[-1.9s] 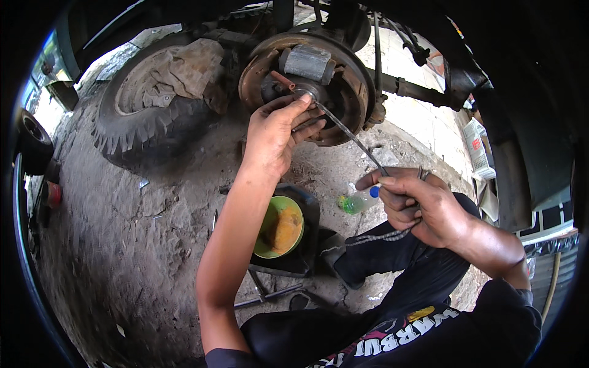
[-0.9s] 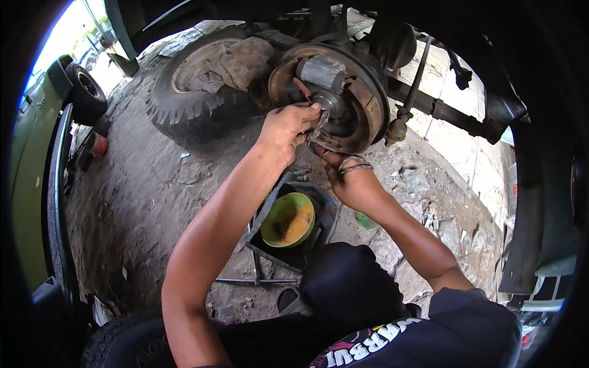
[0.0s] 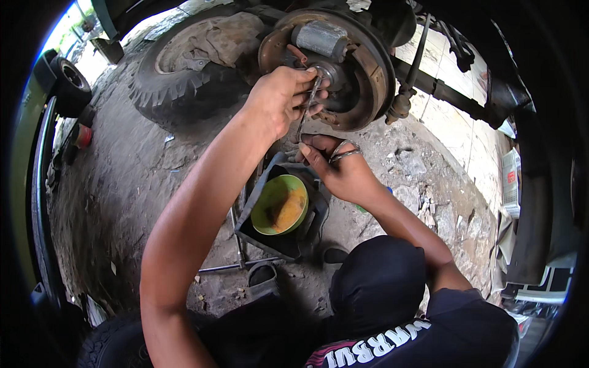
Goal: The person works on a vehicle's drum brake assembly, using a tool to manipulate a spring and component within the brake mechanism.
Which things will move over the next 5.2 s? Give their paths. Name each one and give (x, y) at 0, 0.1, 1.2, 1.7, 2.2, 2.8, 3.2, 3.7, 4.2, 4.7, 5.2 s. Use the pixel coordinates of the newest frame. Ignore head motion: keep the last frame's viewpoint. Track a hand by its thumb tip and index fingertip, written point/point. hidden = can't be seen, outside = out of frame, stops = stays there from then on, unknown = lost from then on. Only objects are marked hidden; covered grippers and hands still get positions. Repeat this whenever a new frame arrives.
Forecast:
braided grey cord: (302, 127) (304, 129) (316, 97) (319, 166) (383, 138) (347, 122) (373, 116) (383, 118) (388, 117) (391, 122) (389, 123)
orange coil spring: (297, 54) (299, 55) (298, 57) (298, 59) (300, 58) (301, 60) (309, 62) (321, 64) (329, 66) stops
left hand: (315, 71)/(321, 78) (314, 72)/(320, 79) (316, 78)/(322, 80) (315, 78)/(324, 82) (314, 80)/(321, 80) (323, 80)/(328, 82) (337, 68)/(340, 45) (336, 84)/(350, 36) (346, 86)/(346, 35) stops
right hand: (311, 149)/(307, 146) (309, 155)/(308, 150) (334, 142)/(333, 128) (382, 254)/(327, 311) (347, 87)/(336, 68) (368, 125)/(370, 158) (393, 123)/(408, 150) (403, 132)/(420, 153) (408, 133)/(422, 154) (414, 139)/(426, 161) (411, 141)/(422, 162)

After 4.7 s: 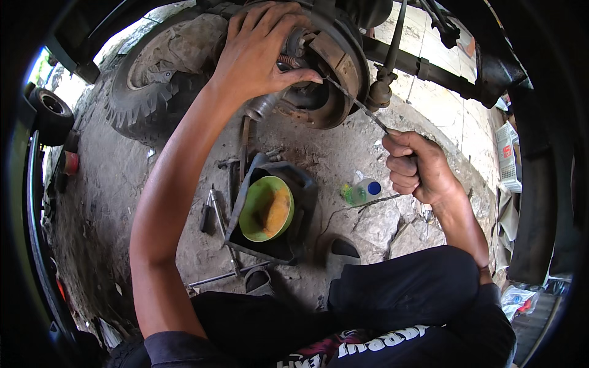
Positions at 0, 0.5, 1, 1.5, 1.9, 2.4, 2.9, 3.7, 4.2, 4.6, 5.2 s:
braided grey cord: (368, 113) (365, 114) (368, 111) (368, 112) (380, 116) (376, 118) (373, 119) (358, 118) (304, 116) (269, 143) (301, 136)
orange coil spring: (289, 62) (289, 61) (284, 59) (278, 56) (286, 62) (286, 62) (285, 61) hidden hidden hidden hidden
left hand: (315, 75)/(306, 19) (315, 77)/(306, 18) (312, 75)/(304, 22) (305, 82)/(303, 30) (317, 80)/(302, 29) (314, 83)/(307, 28) (313, 81)/(310, 27) (288, 87)/(292, 75) (286, 80)/(287, 69) (280, 79)/(285, 67) (279, 83)/(283, 71)
right hand: (396, 130)/(413, 154) (393, 133)/(408, 156) (394, 127)/(413, 151) (398, 122)/(417, 153) (405, 160)/(423, 153) (402, 173)/(411, 158) (398, 177)/(421, 165) (385, 172)/(399, 158) (311, 131)/(312, 187) (237, 154)/(238, 223) (290, 98)/(285, 108)

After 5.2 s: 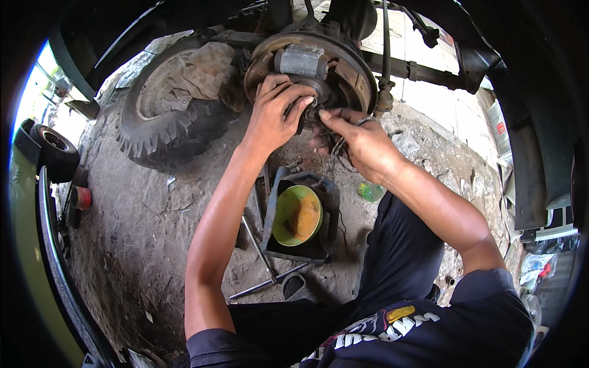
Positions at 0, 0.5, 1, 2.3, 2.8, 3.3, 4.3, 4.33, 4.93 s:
braided grey cord: (333, 143) (337, 111) (358, 107) (371, 119) (369, 119) (373, 117) (386, 122) stops
orange coil spring: hidden hidden (300, 82) (302, 83) (291, 80) (282, 77) stops
left hand: (307, 102)/(309, 92) (312, 103)/(316, 94) (320, 92)/(331, 54) (326, 91)/(314, 58) (288, 77)/(294, 91) (298, 75)/(307, 90) (305, 80)/(316, 79) stops
right hand: (323, 114)/(315, 122) (342, 117)/(347, 140) (375, 116)/(380, 126) (389, 130)/(398, 147) (390, 128)/(400, 146) (396, 129)/(408, 146) (407, 130)/(419, 148) stops

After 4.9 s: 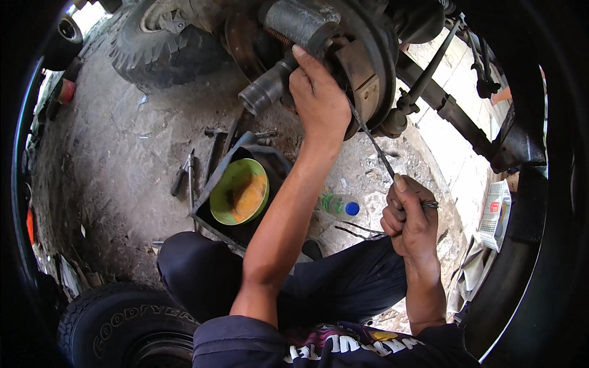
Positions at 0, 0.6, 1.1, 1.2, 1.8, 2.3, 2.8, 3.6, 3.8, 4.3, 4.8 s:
braided grey cord: (379, 152) (378, 155) (382, 163) (386, 160) (387, 154) (392, 156) (388, 163) (393, 156) (393, 152) (393, 158) (386, 165)
orange coil spring: (280, 38) (285, 39) (289, 49) (292, 46) (287, 44) (288, 42) (291, 43) (297, 43) (294, 42) (293, 42) hidden
left hand: (304, 47)/(323, 59) (306, 48)/(332, 70) (380, 96)/(343, 76) (385, 101)/(343, 79) (310, 55)/(321, 72) (321, 56)/(334, 85) (325, 61)/(342, 87) (332, 63)/(346, 89) (328, 59)/(345, 90) (318, 55)/(340, 92) (369, 59)/(367, 19)
right hand: (399, 177)/(400, 206) (395, 185)/(396, 210) (401, 183)/(402, 209) (406, 182)/(407, 209) (410, 184)/(411, 213) (415, 188)/(414, 216) (410, 197)/(403, 226) (415, 194)/(418, 217) (420, 190)/(421, 212) (420, 194)/(419, 216) (415, 199)/(414, 225)

